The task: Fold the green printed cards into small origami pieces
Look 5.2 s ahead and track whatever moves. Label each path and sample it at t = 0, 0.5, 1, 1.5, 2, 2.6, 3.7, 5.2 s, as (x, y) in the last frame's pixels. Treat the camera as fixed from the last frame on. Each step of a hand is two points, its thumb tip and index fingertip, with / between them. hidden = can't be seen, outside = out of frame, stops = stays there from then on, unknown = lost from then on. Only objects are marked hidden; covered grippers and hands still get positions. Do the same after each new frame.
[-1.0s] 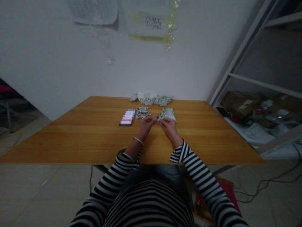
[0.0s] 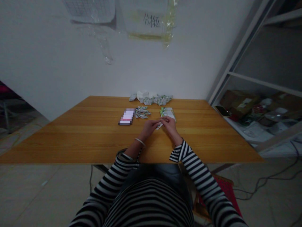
left hand: (161, 125)/(161, 123) (161, 123)/(161, 122) (161, 125)/(162, 119) (160, 123)/(160, 115) (157, 118)/(158, 121) (159, 121)/(158, 119) (158, 119)/(160, 119) (157, 120)/(157, 122)
right hand: (160, 119)/(161, 119) (159, 119)/(159, 118) (157, 122)/(157, 117) (161, 120)/(158, 119) (160, 121)/(156, 121) (160, 122)/(155, 117) (156, 124)/(157, 119) (155, 122)/(157, 124)

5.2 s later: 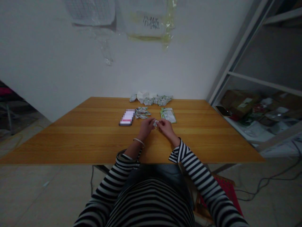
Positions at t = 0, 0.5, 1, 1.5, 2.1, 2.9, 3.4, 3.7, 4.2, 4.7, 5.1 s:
small folded paper origami piece: (156, 124) (157, 124) (156, 122) (157, 123) (160, 119) (156, 122) (158, 122) (157, 123) (156, 124) (144, 116) hidden
left hand: (157, 120)/(157, 122) (157, 122)/(158, 126) (154, 119)/(157, 122) (157, 121)/(158, 124) (149, 116)/(153, 118) (155, 121)/(152, 123) (157, 120)/(153, 122) (160, 123)/(158, 120) (154, 122)/(155, 123) (147, 117)/(146, 114) (149, 120)/(151, 120)
right hand: (155, 122)/(157, 124) (156, 123)/(156, 123) (158, 120)/(157, 122) (157, 121)/(157, 122) (163, 119)/(160, 118) (157, 126)/(157, 123) (159, 119)/(159, 121) (159, 120)/(159, 120) (157, 121)/(156, 120) (164, 122)/(167, 116) (164, 123)/(166, 123)

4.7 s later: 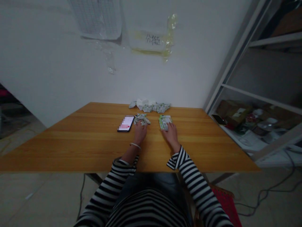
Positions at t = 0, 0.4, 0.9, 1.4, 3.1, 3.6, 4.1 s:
green printed card: (166, 123) (166, 123) (165, 124) (164, 126) (156, 128) stops
left hand: (146, 124)/(145, 120) (148, 127)/(150, 126) (150, 128)/(152, 127) (152, 126)/(152, 127) (152, 124)/(153, 124) (154, 125)/(152, 128) (153, 124)/(151, 130)
right hand: (163, 130)/(166, 123) (162, 130)/(164, 130) (167, 130)/(165, 129) (169, 125)/(167, 126) unknown

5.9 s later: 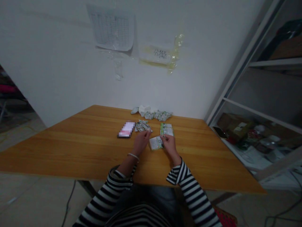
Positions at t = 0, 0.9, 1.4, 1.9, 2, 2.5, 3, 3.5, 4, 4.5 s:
green printed card: (157, 143) (157, 143) (157, 143) (154, 134) (152, 133) (150, 135) stops
left hand: (152, 133)/(152, 138) (156, 138)/(156, 139) (156, 137)/(154, 142) (150, 132)/(150, 128) (149, 131)/(147, 126) (149, 138)/(149, 129) (148, 140)/(149, 130) (149, 142)/(150, 130) (144, 137)/(148, 132) (146, 136)/(149, 133)

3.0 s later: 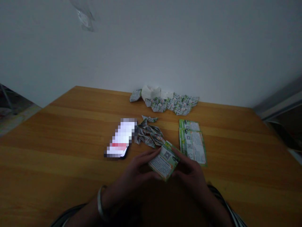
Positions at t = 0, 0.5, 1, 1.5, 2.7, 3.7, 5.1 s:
green printed card: (165, 161) (167, 163) (163, 170) (166, 170) (168, 159) (165, 163) (169, 195)
left hand: (160, 178)/(160, 150) (161, 185)/(163, 153) (152, 168)/(160, 160) (154, 167)/(160, 161) (161, 169)/(165, 160) (160, 161)/(164, 158) (166, 187)/(174, 192)
right hand: (172, 172)/(172, 149) (171, 175)/(170, 152) (175, 172)/(168, 164) (173, 174)/(169, 168) (177, 167)/(171, 165) (168, 166)/(166, 166) (165, 176)/(170, 182)

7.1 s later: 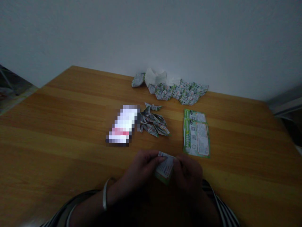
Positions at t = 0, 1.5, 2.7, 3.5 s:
green printed card: (165, 168) (161, 162) (161, 163) (163, 168)
left hand: (165, 158)/(166, 167) (161, 153)/(162, 150) (161, 153)/(162, 152) (160, 159)/(161, 164)
right hand: (175, 161)/(173, 168) (168, 161)/(166, 163) (167, 159)/(167, 166) (166, 160)/(167, 171)

